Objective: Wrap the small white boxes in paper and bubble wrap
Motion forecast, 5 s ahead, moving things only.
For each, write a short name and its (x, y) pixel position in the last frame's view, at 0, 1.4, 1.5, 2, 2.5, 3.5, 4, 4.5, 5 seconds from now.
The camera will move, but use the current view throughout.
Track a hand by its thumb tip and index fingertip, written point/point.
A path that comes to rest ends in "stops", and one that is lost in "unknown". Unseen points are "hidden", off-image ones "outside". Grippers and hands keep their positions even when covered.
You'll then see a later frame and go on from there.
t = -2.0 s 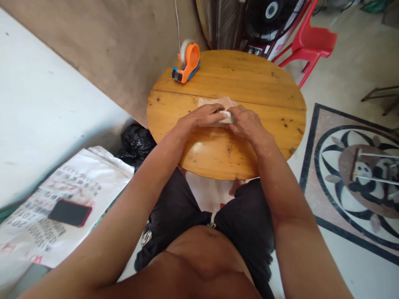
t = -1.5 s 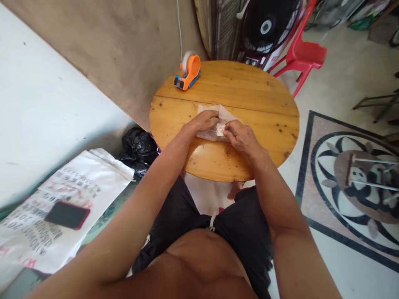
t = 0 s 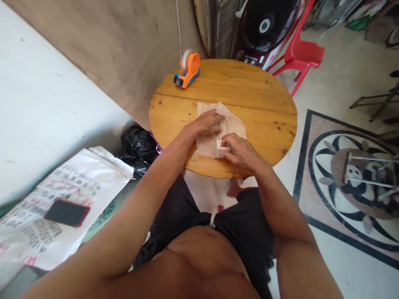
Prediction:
small white box with red logo: (222, 147) (224, 151) (224, 151) (224, 151) (224, 151) (224, 150) (229, 136) (224, 127) (223, 127)
left hand: (220, 129)/(225, 121) (221, 131)/(228, 120) (221, 132)/(228, 120) (220, 133)/(223, 116) (221, 130)/(225, 115) (227, 122)/(232, 117) (228, 123)/(233, 116) (228, 124)/(232, 116) (225, 117)/(229, 115)
right hand: (222, 153)/(221, 147) (230, 123)/(230, 116) (229, 119)/(229, 112) (231, 114)/(232, 113) (235, 120)/(234, 115) (223, 159)/(218, 142) (229, 144)/(224, 127) (225, 136)/(226, 117) (224, 134)/(224, 117)

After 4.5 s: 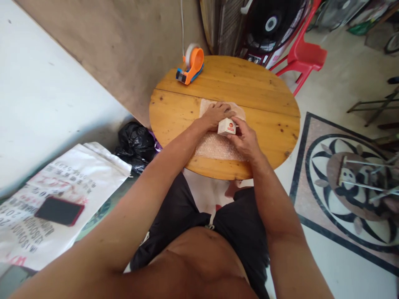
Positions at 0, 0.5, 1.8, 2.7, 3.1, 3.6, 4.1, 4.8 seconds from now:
sheet of bubble wrap: (219, 135) (219, 134) (217, 133) (221, 129) (223, 131) (222, 129) (219, 126) (223, 122)
left hand: (231, 124)/(235, 116) (228, 117)/(232, 115) (222, 119)/(229, 117) (223, 124)/(229, 119) (223, 132)/(231, 121) (224, 132)/(233, 126) (229, 131)/(232, 129) (223, 133)/(226, 129)
right hand: (228, 137)/(230, 117) (227, 134)/(228, 117) (227, 133)/(225, 117) (228, 135)/(229, 116) (232, 158)/(229, 149) (232, 158)/(231, 158) (234, 142)/(232, 144) (240, 125)/(238, 125)

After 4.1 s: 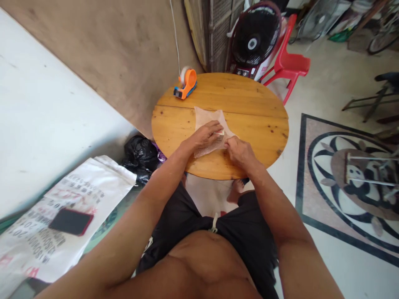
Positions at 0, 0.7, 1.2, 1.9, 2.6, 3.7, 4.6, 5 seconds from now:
sheet of bubble wrap: (212, 131) (215, 128) (220, 129) (225, 125) (220, 124) (218, 124) (221, 123) (217, 129)
left hand: (221, 135)/(224, 133) (216, 138)/(219, 134) (210, 131)/(218, 131) (211, 127)/(218, 124) (209, 126)/(213, 125) (224, 143)/(228, 135) (223, 141)/(227, 132) (223, 143)/(225, 136)
right hand: (227, 145)/(226, 146) (231, 129)/(229, 129) unknown

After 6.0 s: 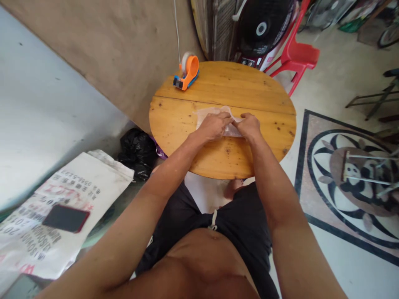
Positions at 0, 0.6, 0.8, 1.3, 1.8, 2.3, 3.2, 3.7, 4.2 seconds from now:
sheet of bubble wrap: (220, 121) (219, 120) (220, 120) (219, 119) (220, 120) (219, 117) (216, 114) (214, 113) (213, 116)
left hand: (223, 126)/(234, 124) (226, 125)/(232, 125) (226, 125)/(233, 124) (225, 125)/(233, 124) (225, 126)/(233, 122) (225, 124)/(234, 119) (228, 123)/(234, 108) (228, 122)/(233, 111) (230, 113)/(230, 114)
right hand: (231, 121)/(239, 117) (232, 122)/(244, 113) (237, 124)/(248, 117) (232, 126)/(246, 116) (231, 125)/(238, 121) (230, 123)/(236, 124) (230, 123)/(226, 118) (226, 125)/(223, 120) (224, 128)/(221, 124)

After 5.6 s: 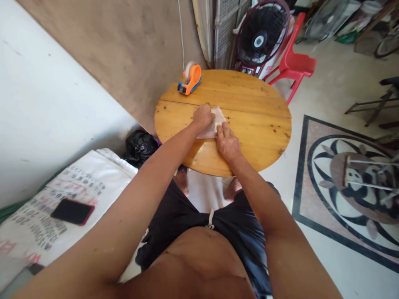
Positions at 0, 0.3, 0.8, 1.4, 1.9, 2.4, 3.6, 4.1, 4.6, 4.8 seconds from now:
sheet of bubble wrap: (213, 123) (210, 121) (211, 120) (213, 122) (212, 121) (214, 122) (212, 123) (214, 119) (215, 117) (217, 114)
left hand: (216, 116)/(214, 109) (199, 125)/(197, 116) (204, 131)/(189, 121) (205, 133)/(199, 131) (202, 133)/(199, 133) (208, 132)/(199, 125) (216, 129)/(211, 129) (211, 126)/(208, 129) unknown

